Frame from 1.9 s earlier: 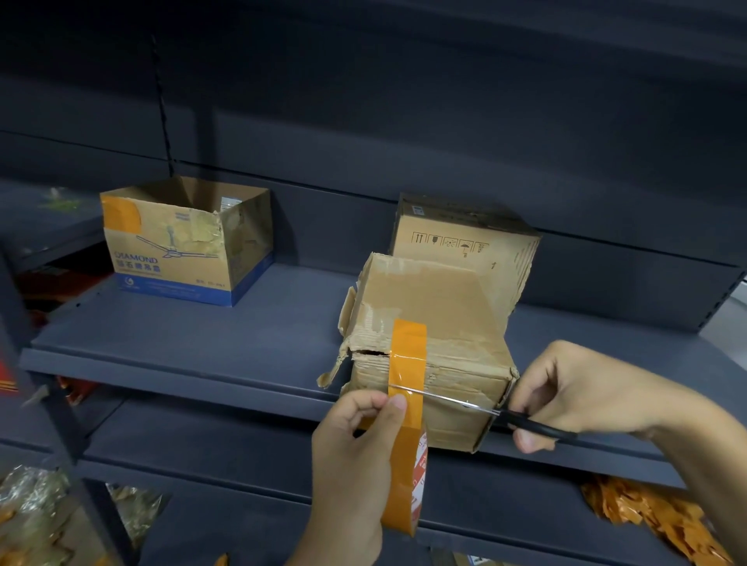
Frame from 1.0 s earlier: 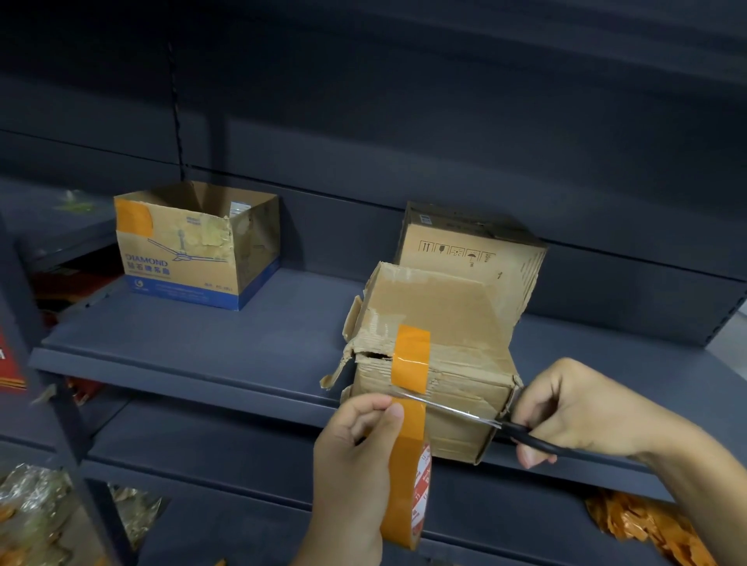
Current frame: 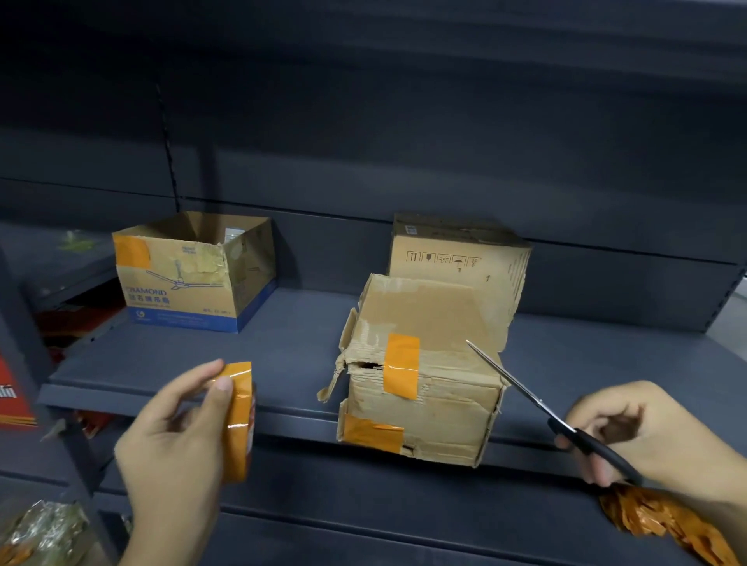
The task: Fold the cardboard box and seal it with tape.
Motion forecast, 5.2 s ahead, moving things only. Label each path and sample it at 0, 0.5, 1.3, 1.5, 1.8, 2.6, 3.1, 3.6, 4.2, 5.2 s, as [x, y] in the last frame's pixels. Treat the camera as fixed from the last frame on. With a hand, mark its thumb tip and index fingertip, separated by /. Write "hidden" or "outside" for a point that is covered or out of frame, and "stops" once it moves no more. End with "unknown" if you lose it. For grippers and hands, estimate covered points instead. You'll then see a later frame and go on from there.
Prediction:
orange tape roll: [238, 422] [262, 344] [231, 372] [232, 370] [235, 368] [299, 375] [270, 379] stops
black-handled scissors: [558, 422] [578, 401] [521, 407] [521, 409] [525, 396] [515, 407] [549, 422] stops
left hand: [223, 381]/[210, 363] [252, 333]/[253, 308] [297, 368]/[312, 354] [296, 374]/[301, 373] [286, 391]/[302, 385] [308, 364]/[315, 363] [316, 314]/[331, 300] [401, 362]/[410, 337] [420, 386]/[422, 344] [401, 373]/[407, 355]
right hand: [579, 466]/[560, 440] [595, 467]/[577, 428] [518, 417]/[559, 433] [515, 421]/[553, 435] [520, 401]/[550, 411] [514, 403]/[534, 409] [504, 327]/[491, 318] [436, 374]/[430, 347] [436, 376]/[429, 349] [419, 374]/[413, 362]

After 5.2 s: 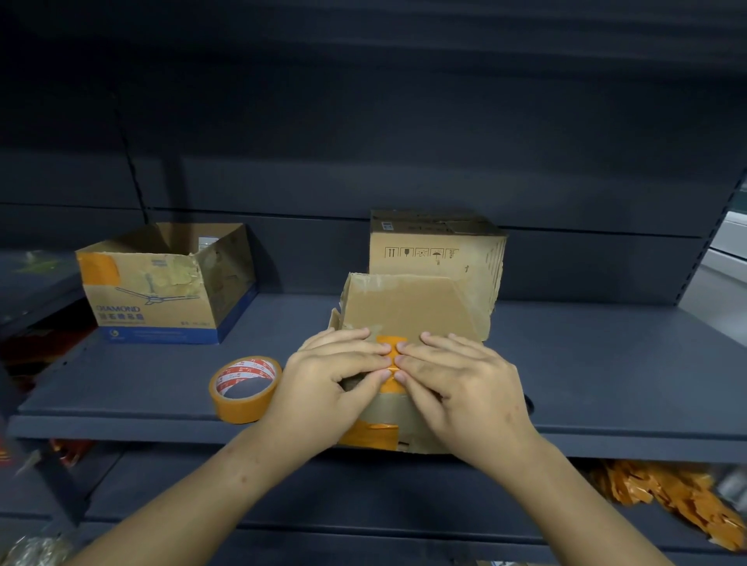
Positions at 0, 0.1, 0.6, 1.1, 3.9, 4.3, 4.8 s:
orange tape roll: [245, 389] [245, 389] [245, 389] [250, 393] [371, 501] [357, 500] [369, 504]
left hand: [385, 371]/[389, 352] [384, 371]/[390, 352] [385, 373]/[393, 351] [262, 345]/[264, 325] [360, 417]/[370, 419] [355, 392]/[358, 411] [357, 320]/[368, 329]
right hand: [403, 371]/[397, 359] [404, 371]/[396, 359] [407, 367]/[400, 358] [415, 365]/[410, 338] unknown

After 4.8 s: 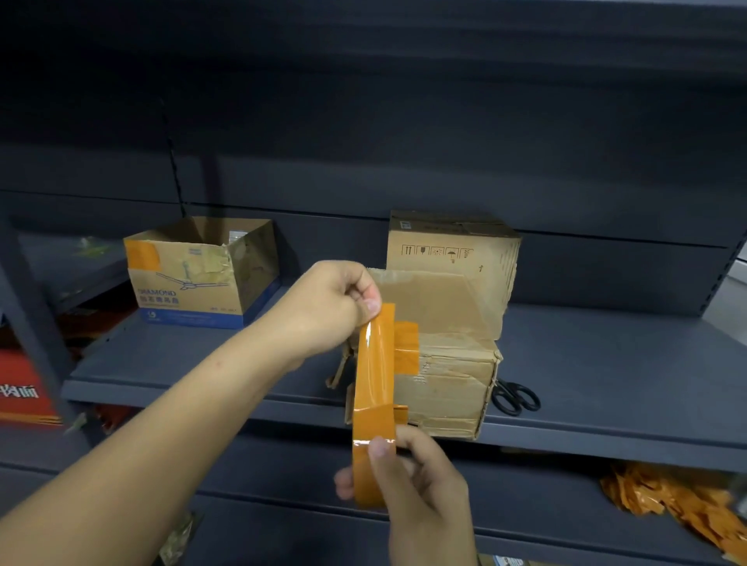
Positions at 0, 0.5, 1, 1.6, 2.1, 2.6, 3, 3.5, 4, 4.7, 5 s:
orange tape roll: [375, 457] [375, 456] [372, 441] [370, 442] [373, 444] [378, 447] [372, 448] [375, 462] stops
left hand: [373, 306]/[382, 313] [367, 305]/[378, 309] [370, 302]/[381, 305] [363, 308]/[378, 312] [378, 316]/[381, 288] [400, 350]/[400, 334] [401, 362]/[398, 336] [399, 358]/[397, 321] [366, 393]/[378, 404] [364, 385]/[370, 385] [366, 389]/[371, 387]
right hand: [373, 436]/[362, 441] [373, 433]/[363, 428] [369, 416]/[360, 413] [366, 420]/[357, 416] [371, 424]/[362, 416] [381, 455]/[376, 419] [369, 467]/[373, 432] [377, 450]/[376, 435] [373, 447]/[364, 441] [498, 391]/[523, 402] [500, 389]/[522, 397]

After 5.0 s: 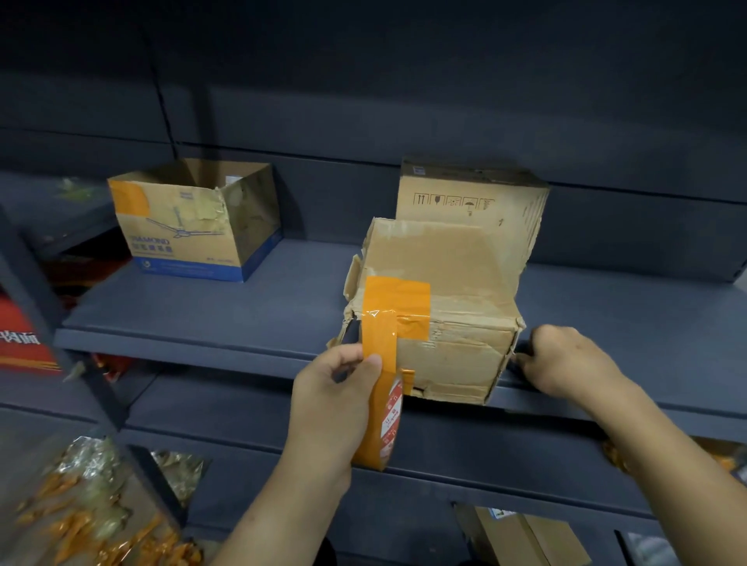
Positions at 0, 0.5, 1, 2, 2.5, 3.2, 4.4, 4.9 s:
orange tape roll: [379, 420] [374, 418] [372, 423] [357, 419] [356, 416] [334, 420] [276, 296] [239, 303]
black-handled scissors: [522, 352] [594, 304] [503, 394] [443, 365] [440, 356] [459, 357] [565, 331] [528, 348]
left hand: [370, 348]/[375, 346] [372, 347]/[365, 339] [375, 349]/[377, 351] [357, 345]/[365, 345] [357, 344]/[364, 345] [328, 353]/[339, 367] [282, 277]/[281, 258] [306, 304]/[308, 297]
right hand: [512, 352]/[536, 361] [604, 317]/[607, 326] [516, 454]/[527, 412] [445, 403]/[454, 386] [442, 389]/[452, 385] [467, 391]/[469, 383] [546, 327]/[577, 353] [528, 347]/[555, 355]

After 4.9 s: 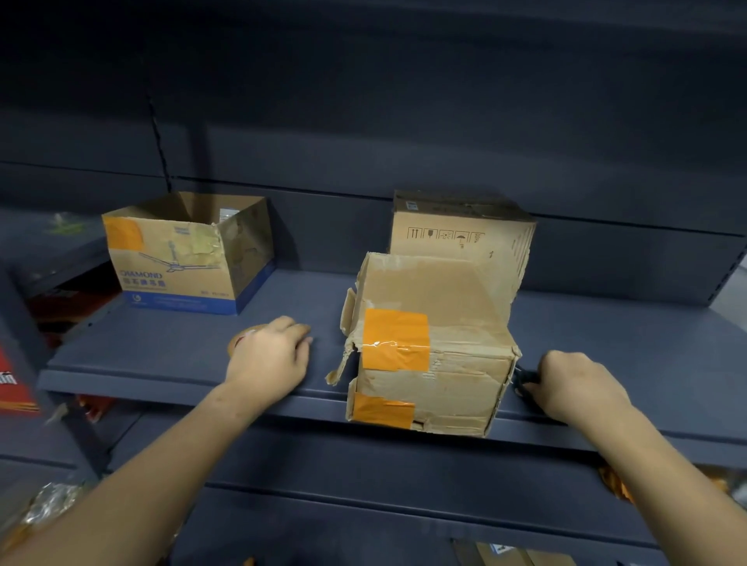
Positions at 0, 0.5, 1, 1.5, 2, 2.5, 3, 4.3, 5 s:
worn brown cardboard box: [432, 341] [432, 341] [432, 341] [432, 341] [432, 341] [429, 346] [433, 325] [449, 317] [446, 318]
orange tape roll: [239, 343] [260, 348] stops
black-handled scissors: [524, 379] [537, 390] stops
left hand: [304, 339]/[305, 331] [324, 309]/[334, 294] [395, 351]/[401, 319] [400, 374]/[405, 328] [396, 366]/[401, 330] [381, 343]/[359, 295] [387, 372]/[370, 293] [401, 268]/[399, 225] [393, 300]/[389, 241]
right hand: [524, 377]/[551, 385] [531, 311]/[526, 324] [426, 352]/[419, 330] [421, 359]/[417, 338] [413, 385]/[414, 358] [481, 319]/[499, 294] [495, 355]/[492, 310] [494, 268]/[491, 235] [484, 306]/[501, 256]

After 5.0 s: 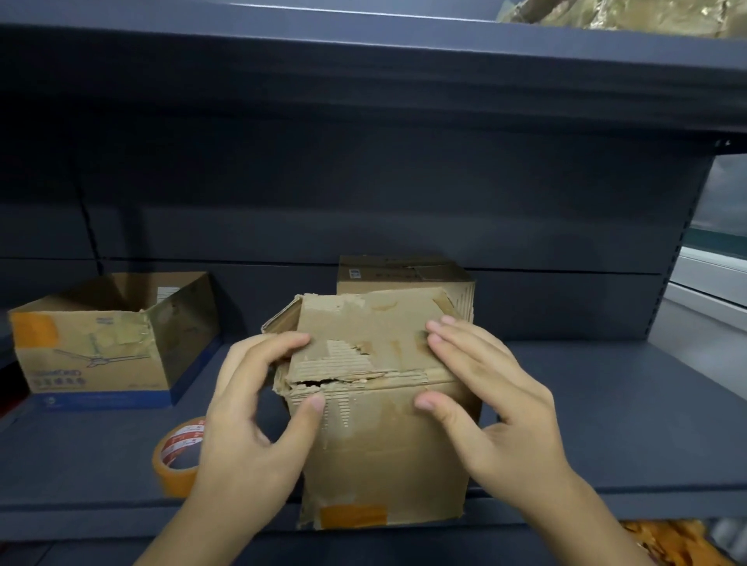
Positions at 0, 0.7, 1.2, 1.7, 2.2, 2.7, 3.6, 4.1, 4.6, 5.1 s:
worn brown cardboard box: [381, 408] [389, 407] [396, 412] [395, 418] [398, 414] [394, 416] [379, 416] stops
orange tape roll: [182, 456] [182, 456] [182, 456] [182, 456] [182, 456] [182, 456] [196, 478] [190, 480] [199, 484] [297, 501]
left hand: [320, 397]/[311, 333] [328, 377]/[315, 340] [330, 356]/[336, 331] [348, 351]/[347, 326] [343, 361]/[341, 330] [349, 362]/[351, 331] [266, 429]/[244, 434] [245, 431]/[236, 443] [221, 387]/[216, 409] [326, 332]/[326, 352]
right hand: [419, 389]/[431, 334] [431, 370]/[426, 340] [430, 346]/[424, 327] [418, 340]/[408, 329] [410, 345]/[402, 330] [419, 349]/[410, 330] [404, 356]/[405, 325] [403, 354]/[406, 324] [402, 352]/[403, 320] [284, 525]/[301, 502]

